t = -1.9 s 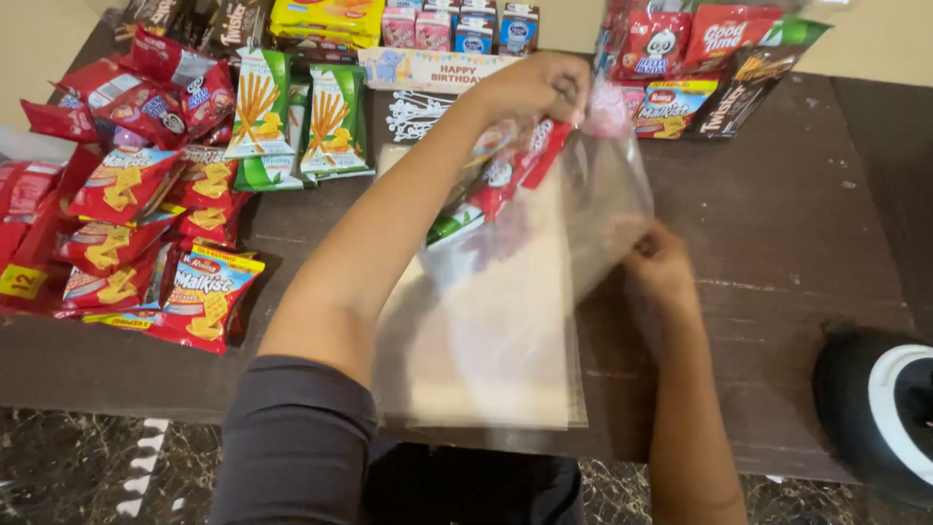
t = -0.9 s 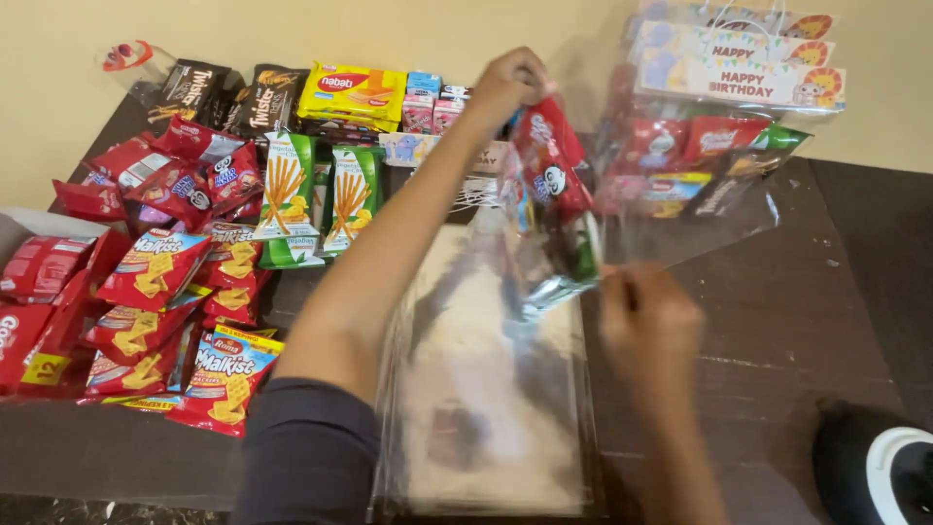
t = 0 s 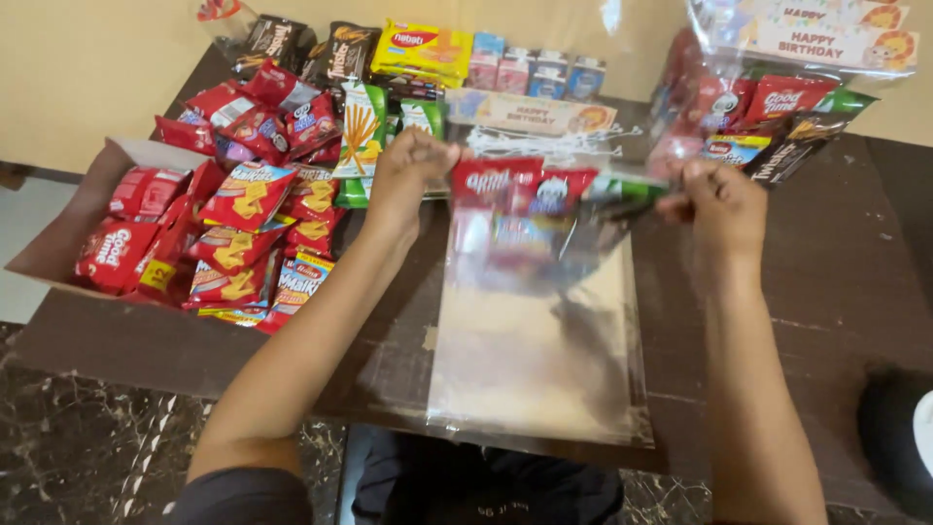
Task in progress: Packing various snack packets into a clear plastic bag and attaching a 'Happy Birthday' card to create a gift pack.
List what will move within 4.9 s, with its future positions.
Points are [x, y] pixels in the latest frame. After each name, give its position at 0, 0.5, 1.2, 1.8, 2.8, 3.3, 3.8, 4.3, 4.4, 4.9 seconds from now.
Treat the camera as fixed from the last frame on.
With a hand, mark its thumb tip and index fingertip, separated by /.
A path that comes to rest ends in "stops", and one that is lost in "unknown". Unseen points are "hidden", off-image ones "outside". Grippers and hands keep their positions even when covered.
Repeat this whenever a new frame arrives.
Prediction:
clear plastic bag of snacks: [547, 204] [539, 253] [538, 275] [534, 277] stops
left hand: [459, 151]/[440, 156] [454, 286]/[451, 283] [443, 337]/[474, 326] [452, 351]/[472, 332] [462, 363]/[473, 342] [461, 371]/[472, 355] [450, 393]/[465, 388] [444, 384]/[453, 371] [442, 387]/[447, 374] [440, 378]/[438, 380]
right hand: [689, 165]/[678, 175] [645, 283]/[639, 286] [610, 347]/[603, 336] [652, 353]/[618, 327] [609, 343]/[588, 327] [614, 381]/[600, 373] [620, 413]/[611, 403] [621, 435]/[616, 417] [629, 429]/[621, 414] [609, 398]/[619, 401]

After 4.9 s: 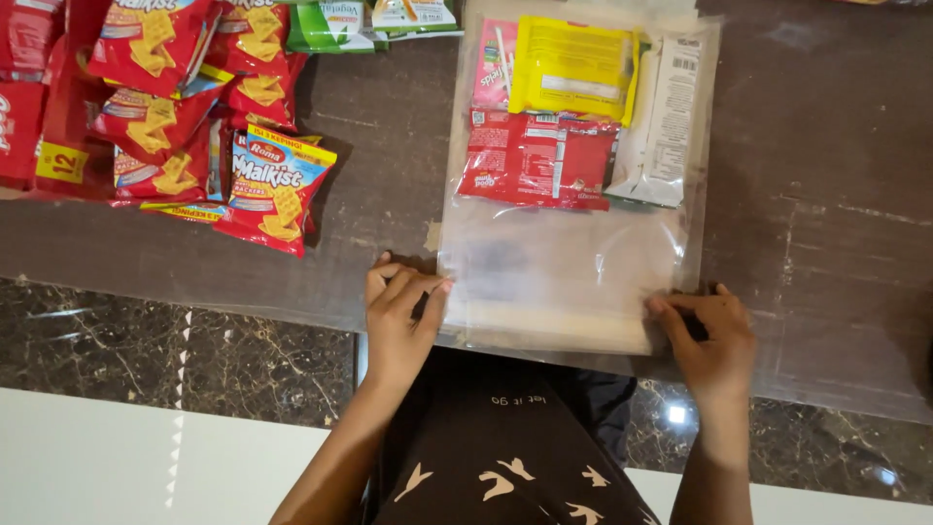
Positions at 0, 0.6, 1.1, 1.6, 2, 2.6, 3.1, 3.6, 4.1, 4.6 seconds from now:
left hand: [450, 283]/[448, 286] [452, 279]/[446, 284] [451, 287]/[447, 290] [525, 353]/[527, 298] [557, 370]/[569, 302] [538, 367]/[548, 297] [515, 362]/[520, 299] [508, 357]/[477, 292] [494, 345]/[454, 296] [480, 337]/[450, 320]
right hand: [651, 303]/[662, 306] [649, 297]/[667, 303] [658, 297]/[662, 304] [636, 345]/[599, 300] [628, 348]/[569, 305] [636, 346]/[583, 307] [671, 358]/[627, 308] [691, 375]/[655, 313] [690, 378]/[667, 313] [692, 353]/[662, 319]

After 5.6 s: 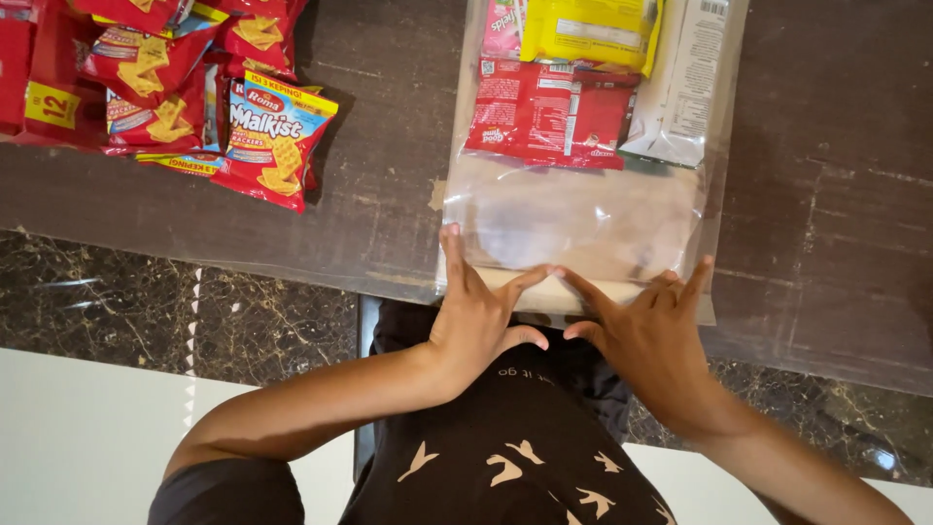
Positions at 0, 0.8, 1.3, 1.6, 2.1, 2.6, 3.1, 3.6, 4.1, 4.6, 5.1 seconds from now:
clear plastic bag of snacks: [588, 112] [586, 111] [585, 111] [584, 113] [589, 109] [587, 108] [589, 105] [588, 103] [588, 98] stops
left hand: [542, 348]/[561, 265] [485, 332]/[467, 260] [435, 303]/[454, 261] [426, 295]/[450, 258] [445, 269]/[438, 267] [447, 258]/[454, 238] [448, 245]/[459, 228] [435, 235]/[456, 229] [447, 210]/[444, 186] [447, 205]/[439, 194] [448, 206]/[449, 200]
right hand: [563, 337]/[559, 269] [618, 337]/[649, 282] [661, 313]/[665, 291] [683, 303]/[670, 290] [664, 289]/[663, 273] [666, 290]/[668, 253] [679, 266]/[669, 245] [702, 262]/[679, 251] [700, 236]/[696, 228] [688, 224]/[692, 216] [695, 219]/[698, 219]

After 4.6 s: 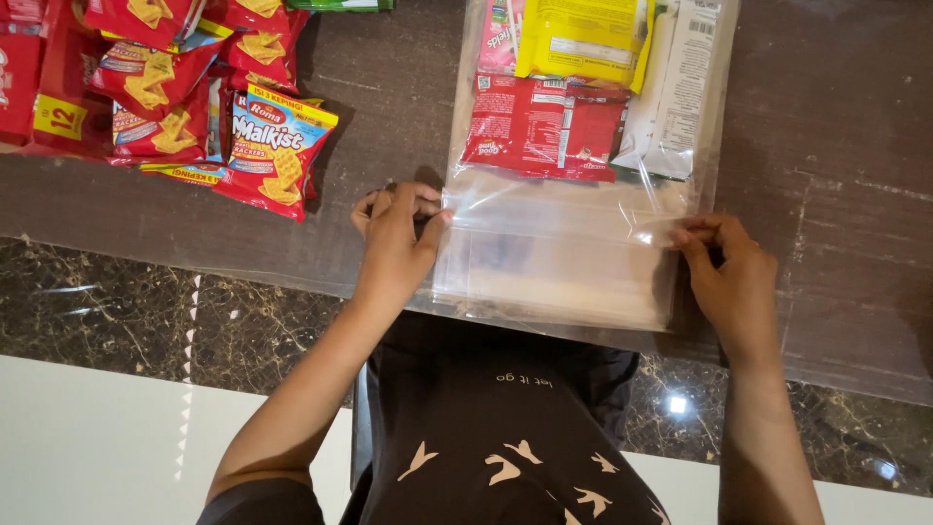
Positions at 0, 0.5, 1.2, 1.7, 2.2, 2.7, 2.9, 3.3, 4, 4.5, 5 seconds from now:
left hand: [445, 217]/[437, 205] [446, 217]/[447, 211] [452, 221]/[451, 213] [438, 235]/[454, 196] [490, 207]/[458, 191] [505, 195]/[466, 193] [509, 202]/[486, 202] [566, 256]/[561, 219] [570, 254]/[566, 206] [560, 264]/[565, 218] [554, 267]/[562, 220]
right hand: [681, 236]/[684, 227] [687, 231]/[690, 231] [676, 236]/[665, 222] [682, 236]/[664, 225] [669, 229]/[661, 227] [631, 221]/[639, 212] [634, 230]/[640, 214] [630, 236]/[612, 210] [579, 258]/[577, 206] [566, 277]/[568, 228] [640, 272]/[644, 234]

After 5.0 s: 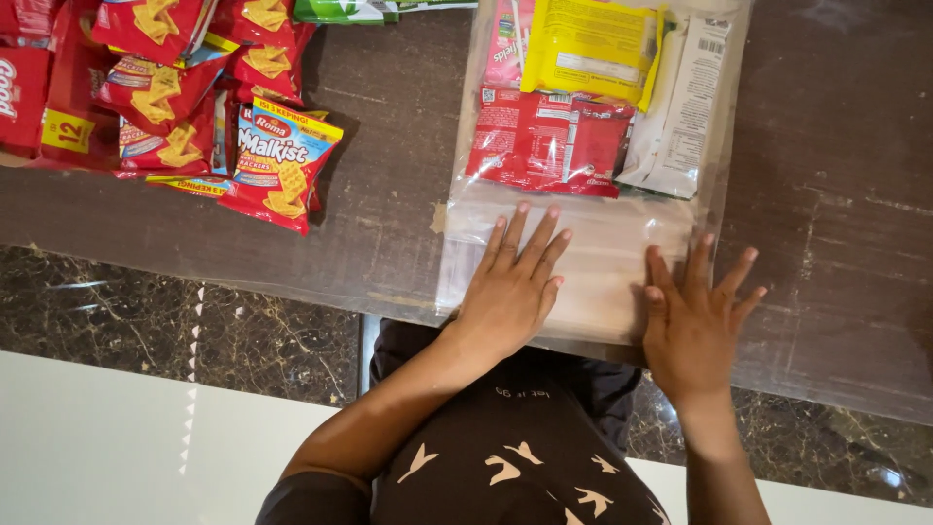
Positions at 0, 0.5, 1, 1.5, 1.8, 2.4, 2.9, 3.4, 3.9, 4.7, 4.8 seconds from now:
left hand: [559, 281]/[568, 233] [561, 283]/[584, 242] [566, 281]/[583, 238] [499, 274]/[510, 238] [469, 268]/[478, 234] [435, 256]/[429, 222] [553, 277]/[557, 241] [550, 271]/[559, 240] [545, 260]/[557, 232] stops
right hand: [646, 287]/[651, 248] [695, 289]/[687, 255] [576, 286]/[590, 240] [579, 289]/[589, 242] [579, 287]/[587, 244] [579, 290]/[587, 247] [576, 290]/[585, 247] [689, 5]/outside outside outside outside

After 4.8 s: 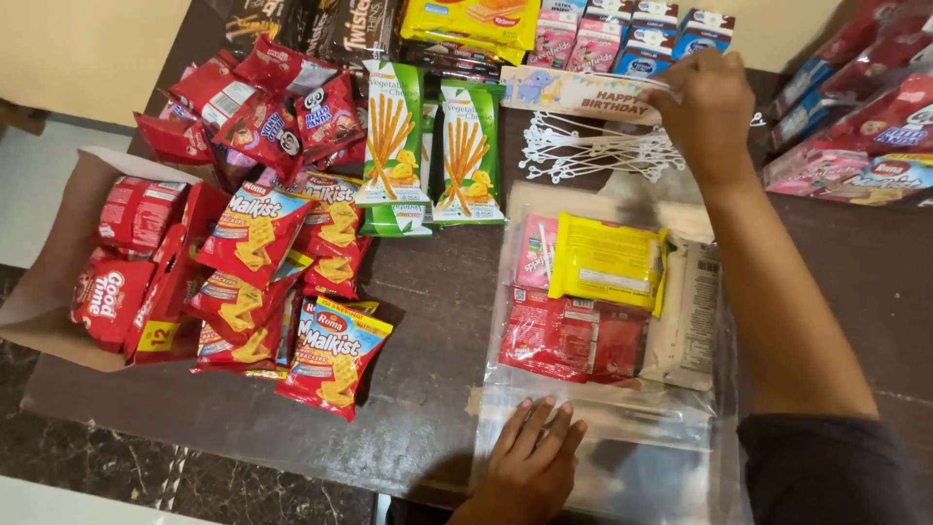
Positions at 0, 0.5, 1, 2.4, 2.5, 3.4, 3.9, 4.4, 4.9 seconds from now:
Happy Birthday card: [614, 96] [615, 89] [670, 220] outside outside outside outside outside outside
white plastic loop tie: [634, 77] [653, 64] [785, 216] outside outside outside outside stops
left hand: [571, 455]/[583, 426] [569, 453]/[582, 427] [573, 463]/[580, 426] outside/[539, 478] outside/[551, 479] outside outside outside outside
right hand: [641, 93]/[670, 83] [655, 67]/[660, 69] [789, 225]/[781, 222] outside outside outside outside outside outside

